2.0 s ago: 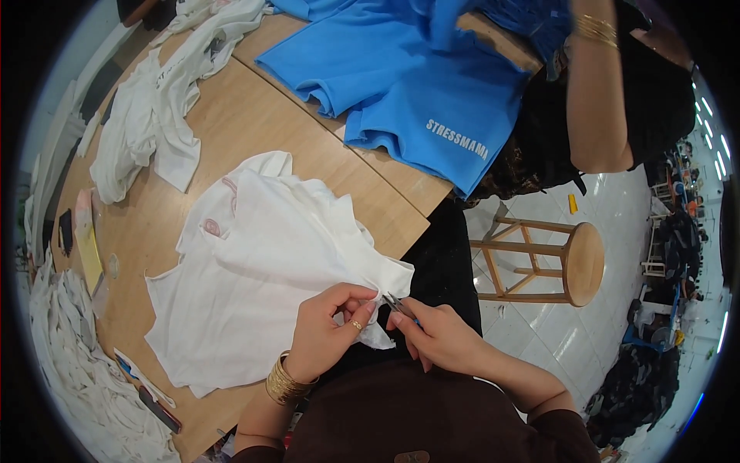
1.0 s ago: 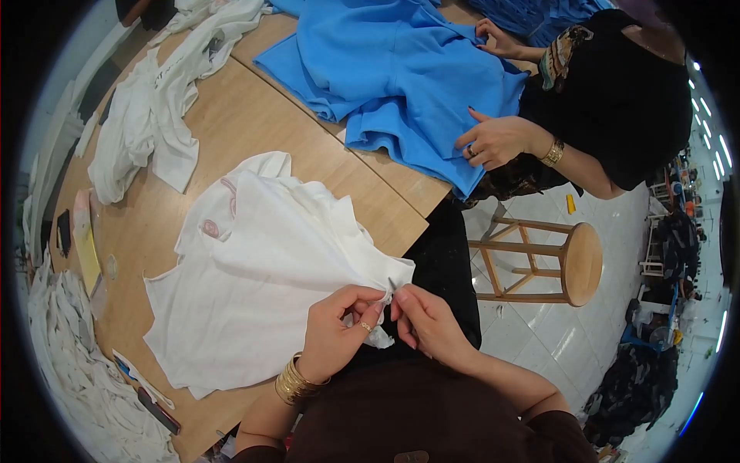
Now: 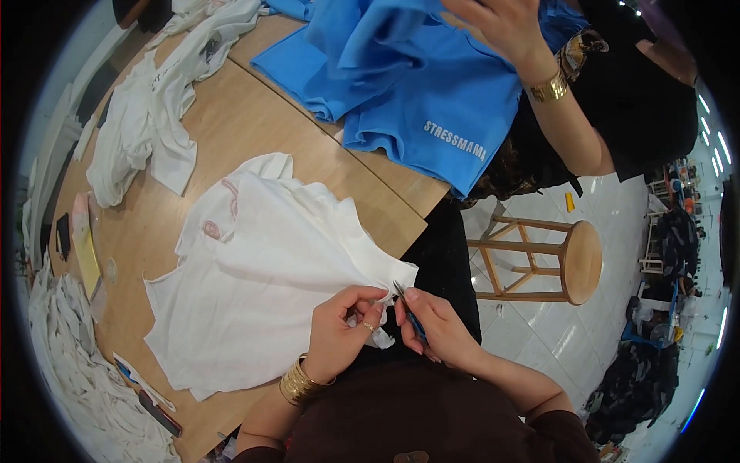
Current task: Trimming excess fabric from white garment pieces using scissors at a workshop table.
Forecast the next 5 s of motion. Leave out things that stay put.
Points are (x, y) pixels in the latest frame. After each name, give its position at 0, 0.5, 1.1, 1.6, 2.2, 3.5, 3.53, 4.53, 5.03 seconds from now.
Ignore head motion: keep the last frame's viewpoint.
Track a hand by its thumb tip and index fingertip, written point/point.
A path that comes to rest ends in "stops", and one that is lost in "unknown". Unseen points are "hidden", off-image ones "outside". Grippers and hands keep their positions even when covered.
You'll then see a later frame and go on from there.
blue-handled thread snips: (410, 313) (410, 317) (398, 298) (397, 290) (398, 294) (370, 289) (372, 287) (359, 298) (367, 289)
white garment with pink print: (277, 278) (280, 278) (280, 278) (281, 277) (280, 277) (266, 266) (267, 264) stops
left hand: (379, 308)/(382, 294) (380, 308)/(382, 291) (380, 309)/(382, 291) (373, 307)/(379, 291) (374, 313)/(380, 288) (356, 301)/(349, 290) (356, 301)/(348, 291) (346, 307)/(347, 299) (337, 307)/(338, 300)
right hand: (412, 288)/(400, 320) (408, 300)/(406, 329) (400, 305)/(405, 311) (401, 299)/(404, 314) (405, 297)/(406, 325) (359, 307)/(365, 284) (360, 307)/(365, 283) (353, 316)/(356, 292) (355, 311)/(360, 286)

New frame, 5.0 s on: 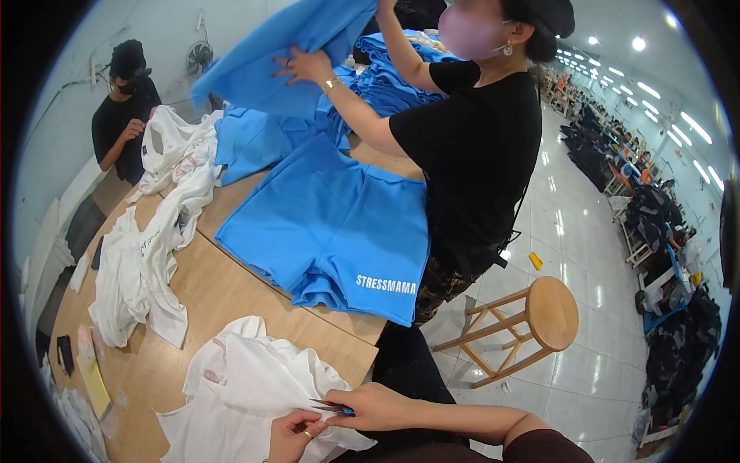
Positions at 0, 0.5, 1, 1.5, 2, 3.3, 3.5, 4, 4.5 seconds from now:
blue-handled thread snips: (336, 407) (353, 381) (361, 413) (368, 421) (373, 419) (372, 419) (362, 407) (377, 413) (370, 419)
left hand: (320, 425)/(320, 420) (334, 415)/(331, 414) (340, 415)/(335, 411) (342, 416)/(338, 412) (346, 413)/(343, 409) stops
right hand: (330, 424)/(331, 406) (350, 392)/(350, 378) (362, 408)/(354, 423) (363, 406)/(363, 431) (367, 404)/(366, 430) (368, 407)/(374, 430) (366, 407)/(373, 427) (375, 397)/(377, 422) (368, 408)/(374, 432)

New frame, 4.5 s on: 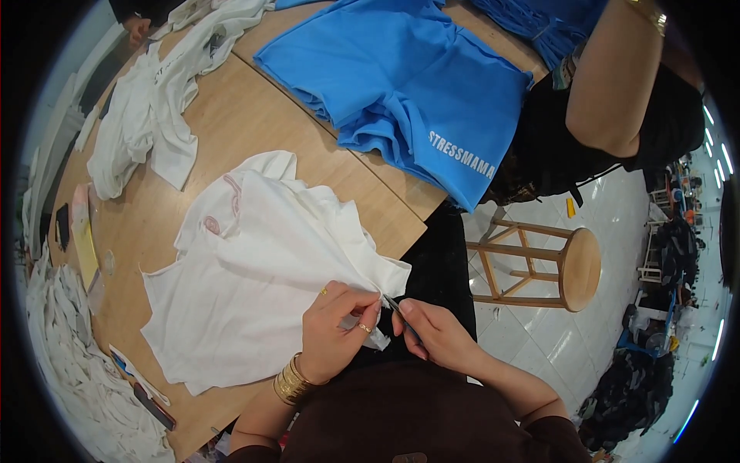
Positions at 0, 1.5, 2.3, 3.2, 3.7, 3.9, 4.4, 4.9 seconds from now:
blue-handled thread snips: (401, 316) hidden hidden (393, 314) (395, 300) (399, 300) (451, 337) (552, 403)
white garment with pink print: hidden (212, 300) (308, 248) (244, 309) (222, 307) (223, 298) (256, 276) (256, 276)
right hand: (405, 302)/(399, 333) (408, 283)/(408, 290) (386, 310)/(394, 308) (401, 318)/(405, 316) (400, 309)/(403, 311) (399, 307)/(402, 308) (411, 319)/(409, 319) unknown

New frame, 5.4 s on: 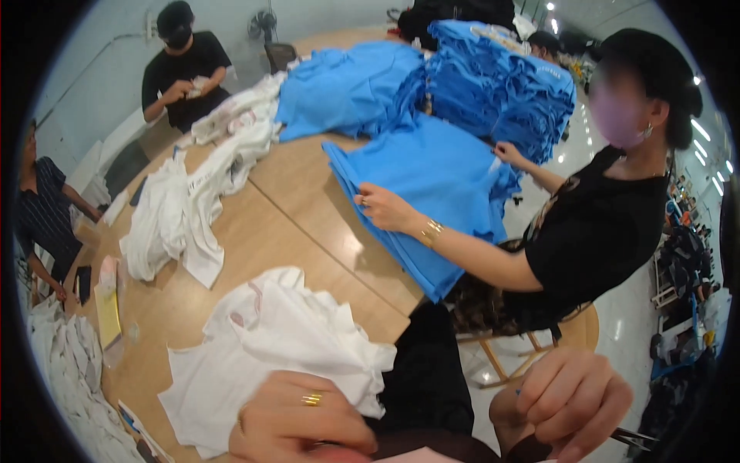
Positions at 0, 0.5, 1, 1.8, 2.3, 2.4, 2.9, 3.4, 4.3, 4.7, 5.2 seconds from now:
blue-handled thread snips: (622, 435) (494, 389) (440, 361) (398, 352) (395, 348) (405, 344) (395, 364) (402, 373) (391, 349) (397, 355) (398, 360)
white garment with pink print: (277, 350) (277, 350) (277, 350) (277, 350) (277, 350) (277, 350) (256, 355) (256, 361) (280, 361) stops
left hand: outside outside (320, 312)/(342, 304) (369, 194)/(361, 180) (356, 191)/(355, 186) (364, 205)/(366, 202) (348, 370)/(343, 363) (362, 378)/(355, 372) (375, 368)/(354, 359) (352, 376)/(349, 374) (366, 374)/(357, 373)
right hand: outside (559, 448)/(551, 422) (412, 364)/(416, 354) (386, 356)/(387, 348) (383, 357)/(382, 346) (387, 354)/(387, 343) (384, 371)/(383, 362) (385, 379)/(389, 371) (375, 357)/(376, 352) (380, 362)/(383, 353) (379, 366)/(383, 357)

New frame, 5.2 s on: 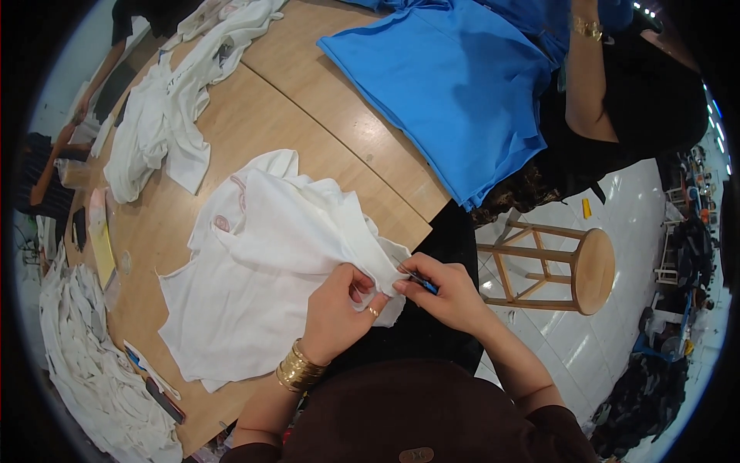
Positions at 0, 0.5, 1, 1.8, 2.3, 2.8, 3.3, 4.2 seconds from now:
blue-handled thread snips: (421, 281) (425, 284) (408, 296) (418, 304) (408, 303) (399, 297) (418, 307) (417, 315)
white garment with pink print: (280, 272) (283, 273) (280, 273) (288, 268) (291, 268) (290, 269) (292, 271) (296, 274)
left hand: (381, 292)/(370, 289) (370, 296)/(366, 289) (374, 290)/(365, 283) (373, 299)/(372, 292) (378, 299)/(375, 293) (380, 300)/(378, 293) (383, 308)/(383, 298) (391, 305)/(391, 293)
right hand: (398, 288)/(404, 274) (403, 291)/(405, 274) (395, 305)/(395, 287) (408, 310)/(408, 304) (409, 315)/(414, 316) (404, 309)/(409, 314) (424, 288)/(414, 320) (423, 293)/(411, 327)

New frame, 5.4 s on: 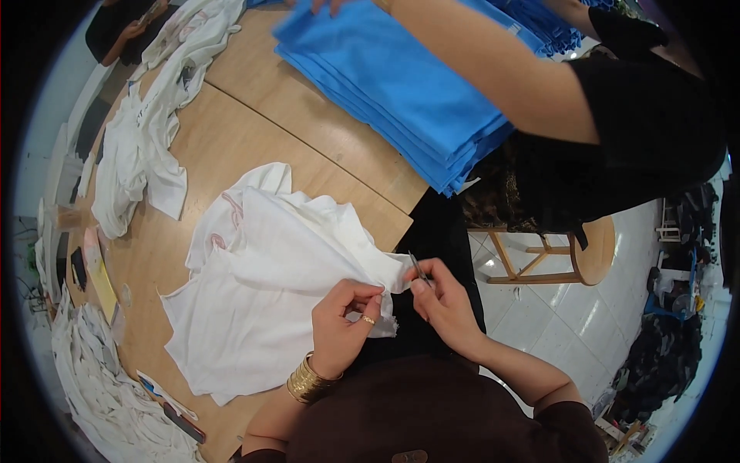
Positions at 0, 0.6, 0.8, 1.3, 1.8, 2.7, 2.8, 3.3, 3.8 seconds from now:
blue-handled thread snips: (419, 271) (417, 267) (413, 267) (418, 288) (407, 304) (395, 290) (395, 290) (415, 297) (429, 262)
left hand: (377, 299)/(376, 291) (373, 299)/(369, 293) (370, 300)/(369, 293) (372, 306)/(374, 293) (376, 306)/(377, 292) (375, 303)/(379, 289) (375, 302)/(380, 290) (373, 307)/(379, 292) (361, 308)/(364, 291)
right hand: (407, 282)/(405, 286) (397, 286)/(406, 270) (399, 281)/(406, 264) (410, 295)/(407, 291) (403, 315)/(413, 320) (396, 299)/(401, 309) (396, 298)/(400, 312) (410, 282)/(409, 301) (410, 271)/(420, 260)

